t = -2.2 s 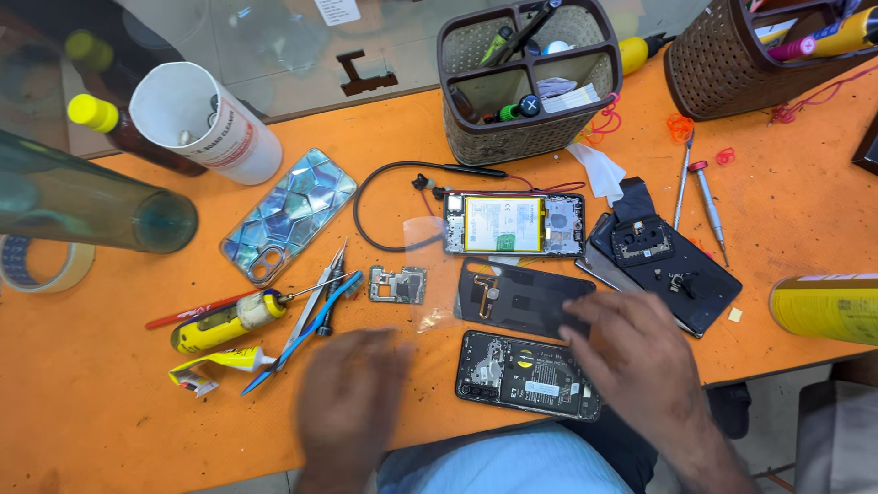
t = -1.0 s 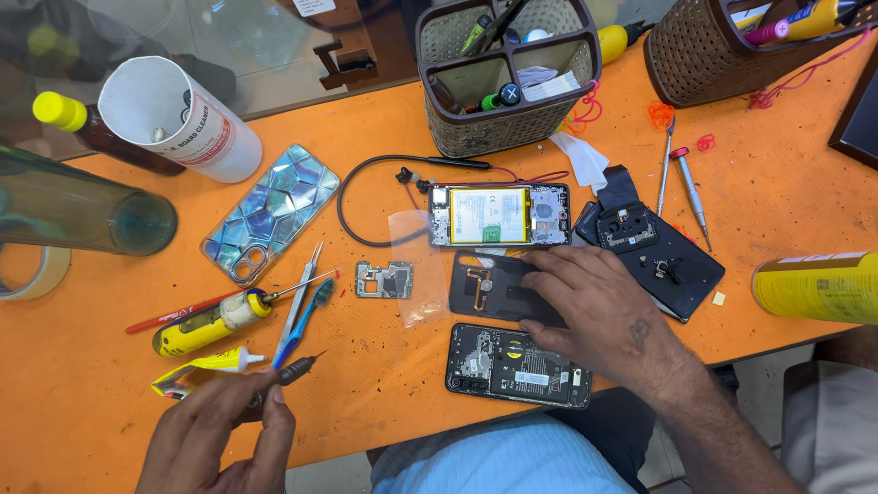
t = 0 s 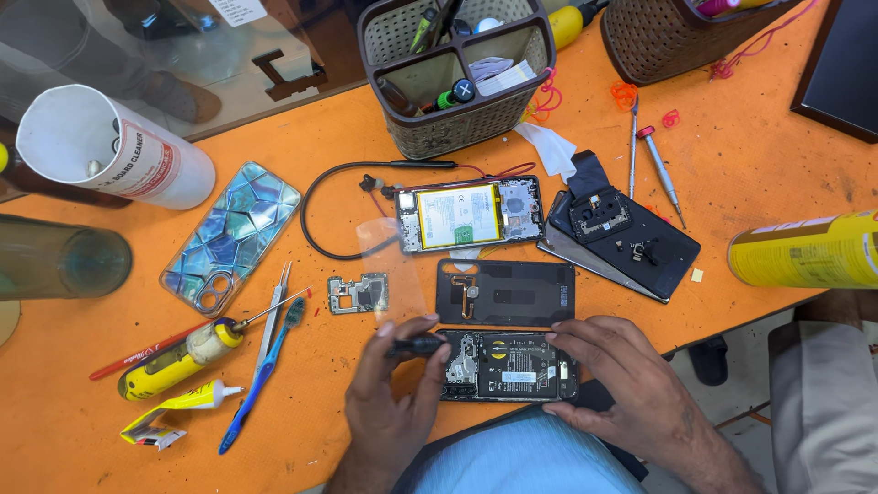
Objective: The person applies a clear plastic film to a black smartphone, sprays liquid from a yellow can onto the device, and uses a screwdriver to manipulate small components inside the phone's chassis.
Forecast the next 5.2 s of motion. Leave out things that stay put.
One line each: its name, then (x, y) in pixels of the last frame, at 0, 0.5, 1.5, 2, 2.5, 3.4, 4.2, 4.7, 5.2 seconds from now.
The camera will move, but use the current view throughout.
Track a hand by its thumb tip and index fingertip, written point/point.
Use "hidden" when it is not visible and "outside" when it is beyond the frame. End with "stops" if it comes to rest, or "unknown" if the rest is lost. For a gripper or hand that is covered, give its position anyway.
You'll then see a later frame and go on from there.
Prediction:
black precision screwdriver: (420, 347) (458, 333) (489, 349) (497, 338) hidden hidden hidden hidden hidden
left hand: (440, 354)/(389, 321) (473, 343)/(446, 311) (502, 363)/(518, 350) (495, 350)/(480, 327) (485, 373)/(517, 336) (493, 355)/(510, 322) (486, 350)/(495, 319) (479, 358)/(497, 326) (483, 367)/(506, 333)
right hand: (553, 416)/(556, 337) (557, 420)/(565, 331) (510, 395)/(510, 354) (510, 403)/(507, 358) (511, 403)/(508, 361) (510, 381)/(515, 351) (504, 377)/(511, 347) (502, 378)/(507, 344) (499, 381)/(505, 341)

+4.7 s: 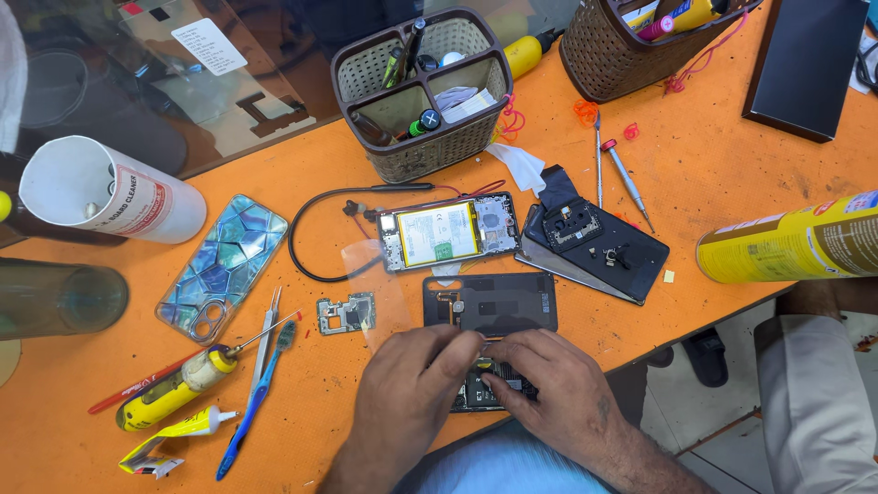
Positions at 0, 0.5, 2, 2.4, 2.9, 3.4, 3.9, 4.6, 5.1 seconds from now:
left hand: (464, 366)/(476, 333) (468, 374)/(485, 339) (447, 352)/(401, 310) (439, 351)/(385, 310) (441, 375)/(457, 331) (447, 374)/(472, 327) (466, 356)/(444, 326) (452, 371)/(473, 323) (453, 375)/(474, 323)
right hand: (489, 386)/(492, 352) (487, 389)/(490, 349) (480, 362)/(483, 347) (497, 331)/(497, 313) (498, 327)/(497, 308) (513, 329)/(512, 307) (494, 367)/(494, 344) (483, 377)/(488, 349) (480, 377)/(484, 346)

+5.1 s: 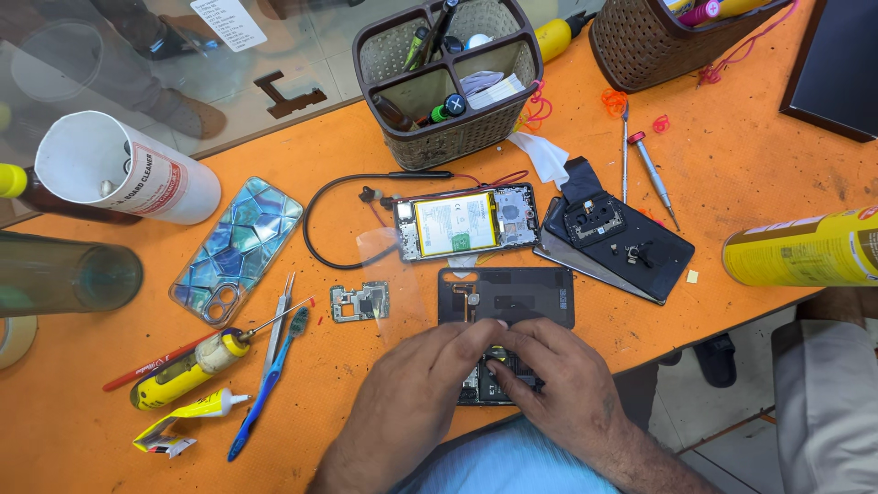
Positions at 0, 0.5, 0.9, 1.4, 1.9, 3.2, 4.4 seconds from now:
left hand: (470, 368)/(494, 316) (470, 364)/(489, 323) (480, 358)/(481, 322) (477, 348)/(468, 314) (474, 349)/(474, 316) (447, 342)/(398, 298) (436, 339)/(385, 304)
right hand: (494, 371)/(499, 340) (496, 371)/(499, 340) (495, 370)/(498, 337) (494, 370)/(498, 338) (494, 370)/(498, 340) (483, 367)/(488, 344) (512, 327)/(512, 312)

